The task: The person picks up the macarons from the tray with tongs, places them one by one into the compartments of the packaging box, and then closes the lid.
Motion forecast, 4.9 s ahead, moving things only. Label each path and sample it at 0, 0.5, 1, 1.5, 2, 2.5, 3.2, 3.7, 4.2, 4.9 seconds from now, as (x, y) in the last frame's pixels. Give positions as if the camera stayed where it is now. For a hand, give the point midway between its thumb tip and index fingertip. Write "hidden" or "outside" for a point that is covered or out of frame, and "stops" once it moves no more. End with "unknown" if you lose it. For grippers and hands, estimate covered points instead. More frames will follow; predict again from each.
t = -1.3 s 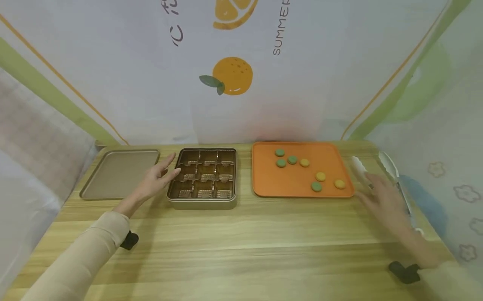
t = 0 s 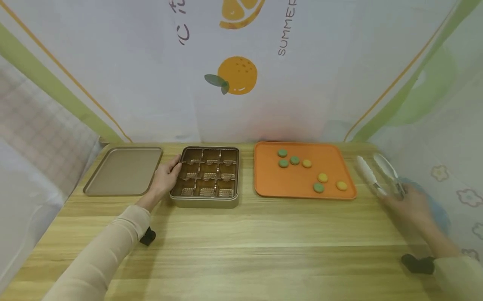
white-tipped metal tongs: (390, 191) (392, 197) (391, 202) (390, 199) (387, 197) (388, 197) (387, 197) (383, 190) (321, 179) (270, 183)
yellow macaron: (342, 186) (342, 186) (342, 186) (342, 186) (342, 186) (342, 188) (342, 187) (337, 178) (273, 169) (245, 206)
right hand: (387, 194) (390, 201) (390, 205) (388, 201) (384, 198) (386, 199) (385, 198) (380, 192) (314, 181) (265, 188)

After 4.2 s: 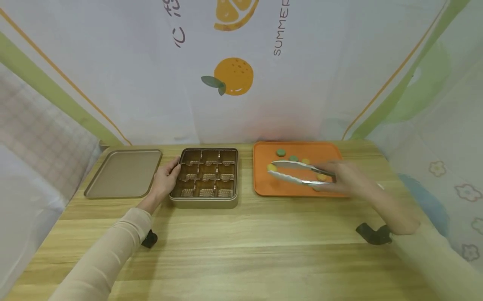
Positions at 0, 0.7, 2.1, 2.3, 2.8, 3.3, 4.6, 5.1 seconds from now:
white-tipped metal tongs: (318, 176) (269, 182) (290, 206) (289, 206) (296, 200) (274, 186) (264, 182) (312, 174)
yellow macaron: (272, 168) (245, 206) (246, 206) (246, 205) (251, 197) (230, 183) (224, 195) (224, 195)
right hand: (312, 179) (264, 187) (286, 208) (286, 208) (292, 203) (272, 189) (257, 185) (307, 177)

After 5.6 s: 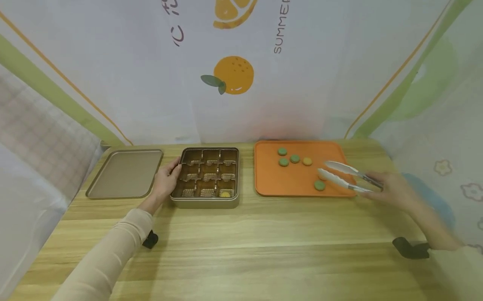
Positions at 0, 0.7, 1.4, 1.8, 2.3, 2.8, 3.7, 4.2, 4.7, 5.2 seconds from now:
white-tipped metal tongs: (360, 182) (364, 190) (364, 190) (364, 190) (363, 187) (340, 178) (252, 184) (242, 185) stops
yellow macaron: (322, 176) (322, 176) (324, 174) (324, 174) (324, 169) (299, 160) (210, 180) (201, 186) (200, 187) (204, 190)
right hand: (359, 185) (365, 192) (363, 192) (362, 193) (359, 187) (335, 179) (250, 187) (237, 187) stops

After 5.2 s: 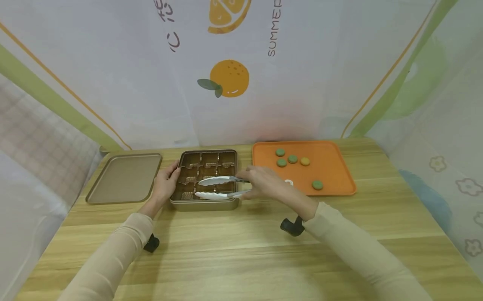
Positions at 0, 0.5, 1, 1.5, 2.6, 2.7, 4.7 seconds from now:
white-tipped metal tongs: (239, 186) (259, 184) (312, 174) (341, 176) (341, 176) (341, 176) (264, 176)
yellow macaron: (305, 161) (305, 161) (305, 161) (305, 161) (305, 161) (305, 160) (222, 166)
right hand: (235, 188) (255, 187) (304, 178) (333, 175) (335, 176) (335, 176) (259, 180)

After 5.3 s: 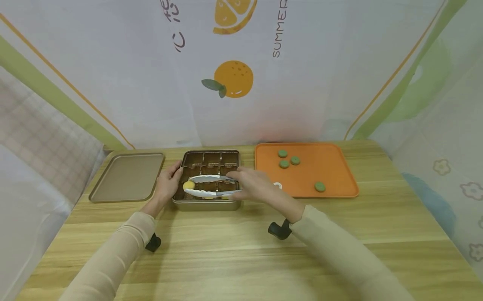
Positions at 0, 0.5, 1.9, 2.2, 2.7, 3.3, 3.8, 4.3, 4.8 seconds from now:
white-tipped metal tongs: (229, 186) (222, 185) (300, 186) (342, 190) (361, 197) (362, 193) (360, 192) (358, 192) (369, 191)
yellow macaron: (189, 186) (184, 189) (190, 196) stops
right hand: (224, 188) (217, 188) (292, 189) (337, 191) (357, 200) (359, 194) (356, 193) (355, 194) (367, 192)

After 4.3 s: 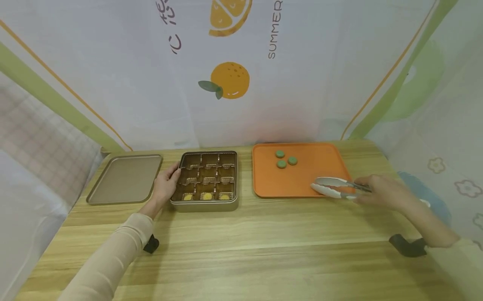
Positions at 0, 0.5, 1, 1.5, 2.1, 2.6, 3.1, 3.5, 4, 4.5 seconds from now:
white-tipped metal tongs: (355, 191) (365, 190) (371, 193) (364, 193) (356, 192) (356, 192) (355, 191) (355, 190) (340, 181) (278, 171)
green macaron: (320, 187) (322, 191) (322, 191) (319, 189) (315, 185) (315, 185) (313, 183) (314, 181) (299, 169) (238, 165)
right hand: (351, 192) (363, 190) (370, 195) (362, 195) (354, 194) (354, 194) (353, 193) (352, 191) (333, 182) (274, 176)

